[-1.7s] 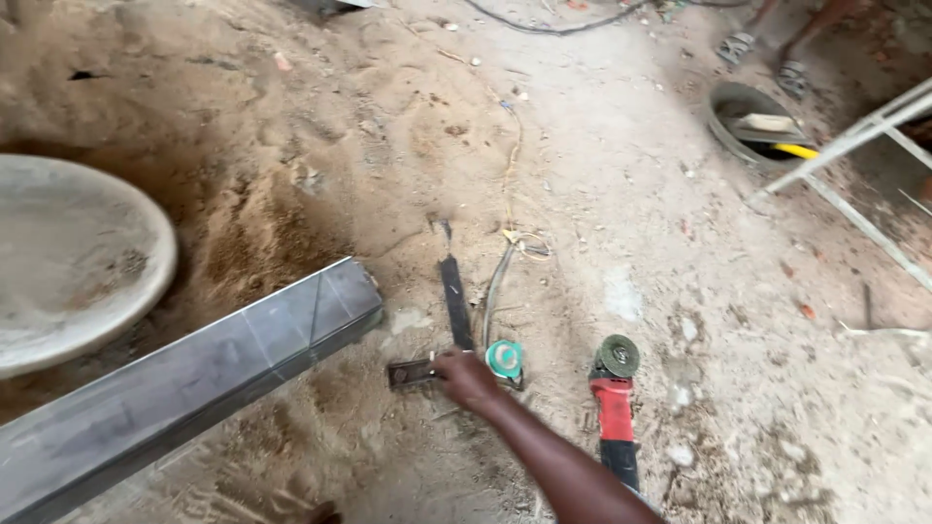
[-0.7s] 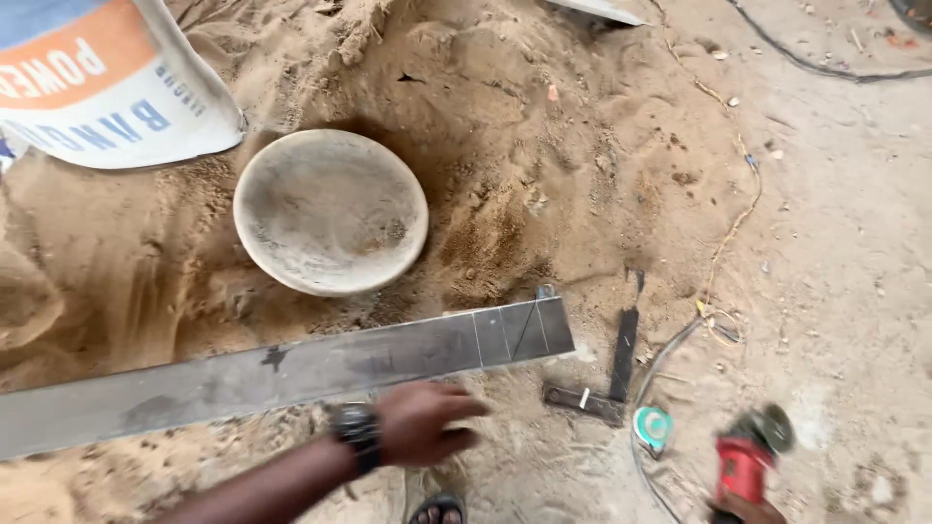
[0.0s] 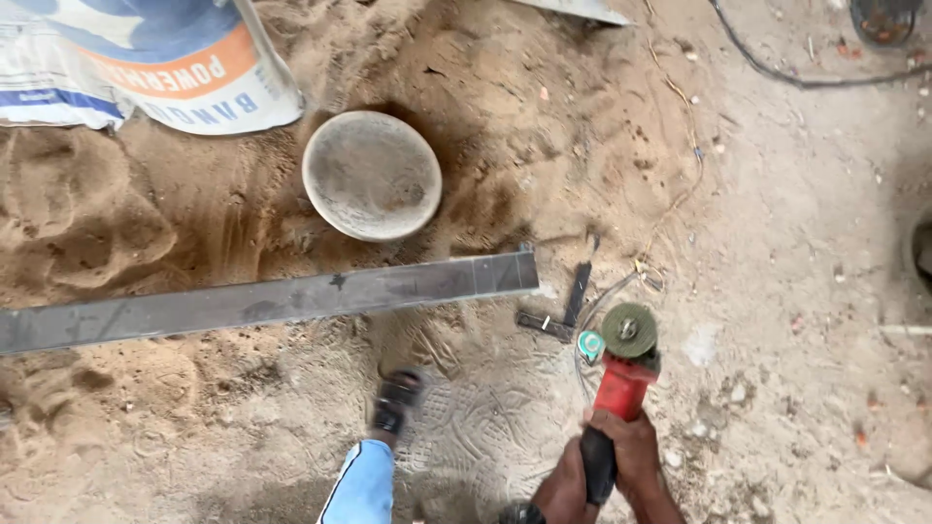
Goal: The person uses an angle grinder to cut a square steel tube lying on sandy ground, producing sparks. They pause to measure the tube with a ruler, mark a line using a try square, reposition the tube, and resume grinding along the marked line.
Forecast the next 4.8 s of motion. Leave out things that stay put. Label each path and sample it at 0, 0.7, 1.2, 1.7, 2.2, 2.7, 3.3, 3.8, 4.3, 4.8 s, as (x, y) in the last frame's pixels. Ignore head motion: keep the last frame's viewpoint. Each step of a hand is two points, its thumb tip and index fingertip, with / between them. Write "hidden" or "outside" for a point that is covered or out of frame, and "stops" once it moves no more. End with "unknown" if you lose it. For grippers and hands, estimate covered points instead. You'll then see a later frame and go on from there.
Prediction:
red and black angle grinder: (616, 402) (516, 349) (504, 332) (505, 331) (503, 328) (501, 323) (501, 319) (497, 316) stops
left hand: (590, 496)/(578, 447) (526, 379)/(515, 368) (514, 347)/(492, 339) (516, 350)/(494, 339) (517, 346)/(494, 337) (514, 343)/(495, 335) (513, 336)/(497, 330) (511, 334)/(497, 329) stops
right hand: (592, 413)/(598, 406) (509, 368)/(525, 366) (508, 357)/(523, 346) (515, 357)/(529, 353) (508, 355)/(527, 351) (505, 350)/(529, 344) (508, 347)/(528, 343) (504, 342)/(521, 346) (505, 341)/(520, 344) (509, 336)/(521, 342)

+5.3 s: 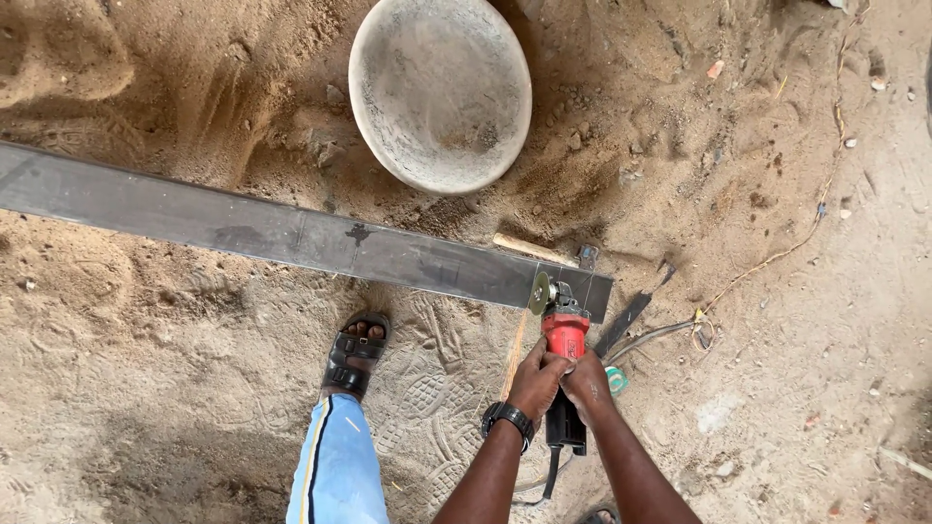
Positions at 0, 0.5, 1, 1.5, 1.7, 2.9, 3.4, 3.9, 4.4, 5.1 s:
red and black angle grinder: (565, 345) (578, 323) (580, 311) (580, 303) (581, 301) (577, 321) (573, 331) (573, 332) (574, 332) (572, 320)
left hand: (569, 364)/(543, 338) (580, 339)/(571, 321) (584, 325)/(558, 304) (581, 317)/(572, 313) (580, 315)/(573, 313) (578, 335)/(563, 316) (576, 349)/(563, 333) (575, 349)/(563, 335) (577, 349)/(563, 333) (575, 336)/(565, 324)
right hand: (551, 355)/(559, 363) (560, 333)/(568, 344) (567, 320)/(572, 332) (571, 313)/(578, 325) (575, 313)/(581, 322) (569, 331)/(570, 338) (564, 340)/(568, 351) (564, 342)/(567, 350) (561, 340)/(565, 346) (568, 330)/(568, 341)

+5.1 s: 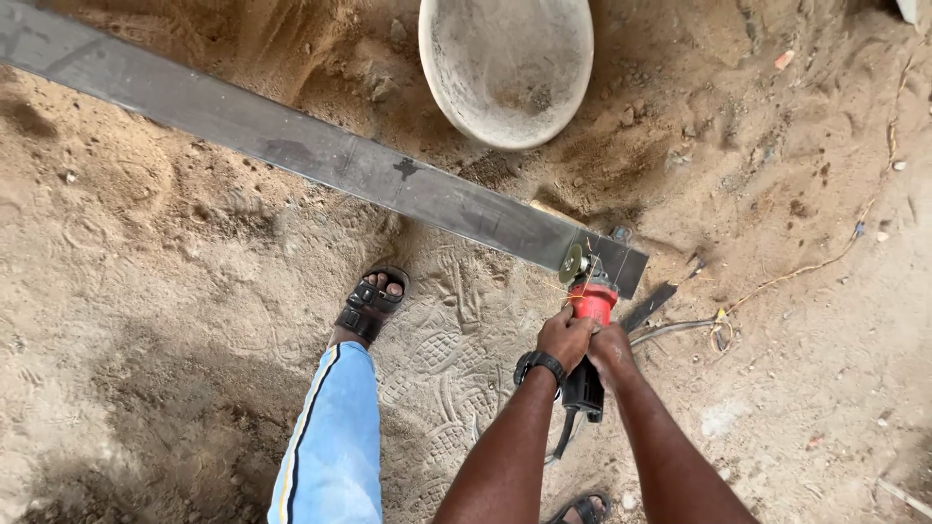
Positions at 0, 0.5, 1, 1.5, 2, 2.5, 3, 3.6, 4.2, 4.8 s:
red and black angle grinder: (590, 313) (597, 299) (603, 294) (605, 291) (604, 293) (604, 281) (613, 289) (579, 473) outside (588, 519)
long square steel tube: (335, 157) (335, 157) (335, 157) (335, 157) (335, 157) (335, 157) (335, 157) (335, 157) (335, 157) (362, 136)
left hand: (593, 324)/(582, 314) (597, 312)/(580, 295) (599, 306)/(587, 294) (601, 306)/(583, 285) (600, 304)/(587, 292) (600, 294)/(588, 285) (606, 301)/(588, 285) outside outside/(604, 511) (419, 202)/(430, 132)
right hand: (582, 323)/(580, 335) (586, 315)/(584, 324) (587, 309)/(586, 319) (589, 305)/(589, 317) (590, 307)/(590, 319) (588, 297)/(587, 312) (588, 302)/(585, 312) (551, 468)/(544, 486) (610, 520)/(592, 498) outside/(587, 515)

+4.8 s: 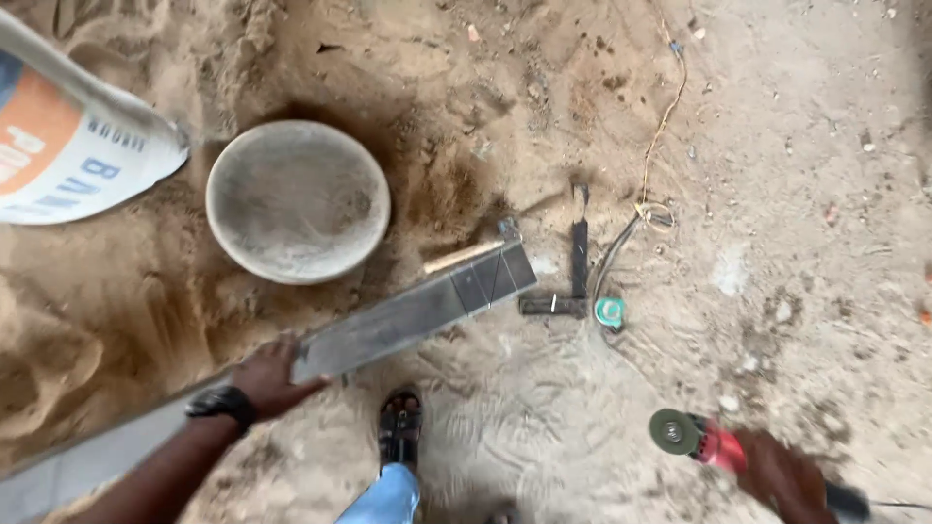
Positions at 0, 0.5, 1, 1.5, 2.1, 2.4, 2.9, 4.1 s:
red and black angle grinder: (735, 453) (680, 415) (652, 399) stops
long square steel tube: (277, 376) (331, 346) (350, 310) (391, 298) (356, 292) (348, 303) (329, 389) (329, 389)
metal try square: (577, 287) (577, 287) (577, 287) (577, 287) (577, 287) (577, 287) (567, 299) (570, 353)
left hand: (337, 381)/(306, 329) (351, 293)/(349, 317) (363, 265)/(366, 282) (360, 266)/(359, 284) (348, 264)/(356, 265) (346, 271)/(345, 260) (503, 295)/(509, 280) (542, 331)/(539, 303)
right hand: (755, 476)/(749, 441) (670, 408)/(681, 396) (416, 332)/(405, 326) (391, 298)/(395, 288) (394, 308)/(391, 288) (467, 270)/(463, 274) (530, 255)/(531, 251) (696, 273)/(702, 266)

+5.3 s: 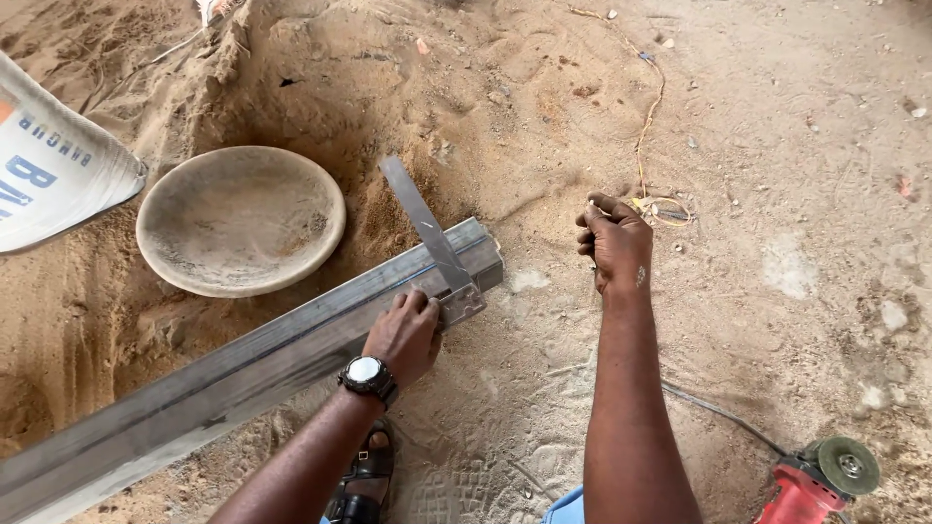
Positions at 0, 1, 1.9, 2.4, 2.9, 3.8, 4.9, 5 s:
metal try square: (449, 265) (449, 258) (449, 252) (449, 247) (445, 245) (354, 315) (378, 307) (378, 306)
small white chalk piece: (599, 210) (470, 235) (460, 231) (462, 230) (464, 229) (485, 257) stops
left hand: (433, 334)/(429, 306) (442, 329)/(439, 311) (446, 328)/(443, 302) (446, 324)/(444, 301) (444, 322)/(446, 300) (352, 366)/(348, 354) (377, 371)/(372, 354) (379, 370)/(372, 352)
right hand: (587, 209)/(589, 197) (472, 234)/(473, 229) (462, 232)/(465, 228) (499, 277)/(502, 283) (467, 227)/(470, 224) (486, 261)/(488, 259) stops

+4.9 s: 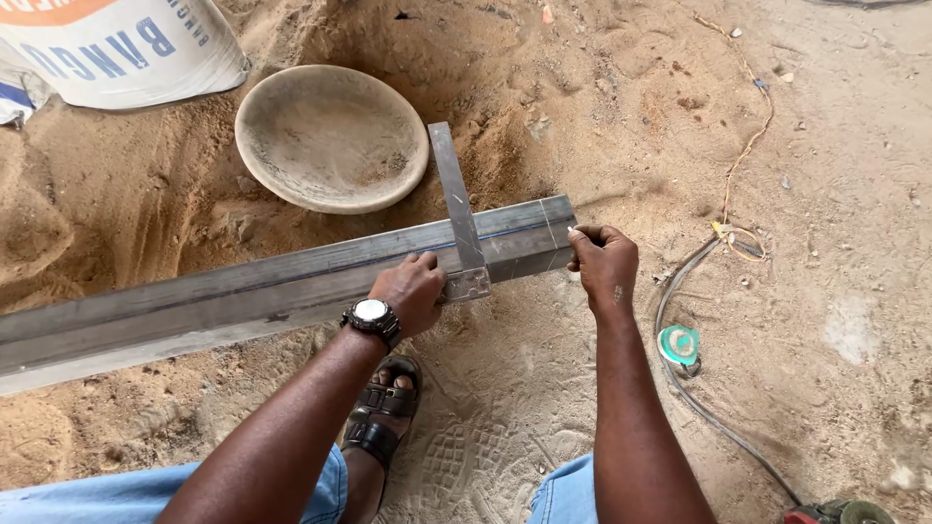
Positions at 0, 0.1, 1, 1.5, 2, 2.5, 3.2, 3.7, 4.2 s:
red and black angle grinder: (824, 515) (824, 515) (824, 515) (824, 515) (824, 515) (824, 515) (824, 515) outside outside
metal try square: (466, 240) (465, 240) (468, 237) (469, 237) (470, 236) (485, 240) (673, 362) (696, 379) (679, 410)
small white chalk piece: (571, 230) (569, 230) (477, 214) (478, 214) (479, 213) hidden hidden (684, 409) (684, 409)
left hand: (435, 304)/(433, 287) (436, 304)/(433, 286) (437, 302)/(437, 287) (436, 299)/(435, 289) (436, 300)/(438, 287) (460, 307)/(458, 292) (641, 443)/(643, 415) (639, 414)/(646, 397) outside
right hand: (572, 234)/(574, 232) (570, 235)/(572, 232) (484, 214)/(486, 210) (508, 293)/(505, 294) (486, 214)/(486, 212) (598, 332)/(595, 324) (667, 393)/(662, 402) outside outside

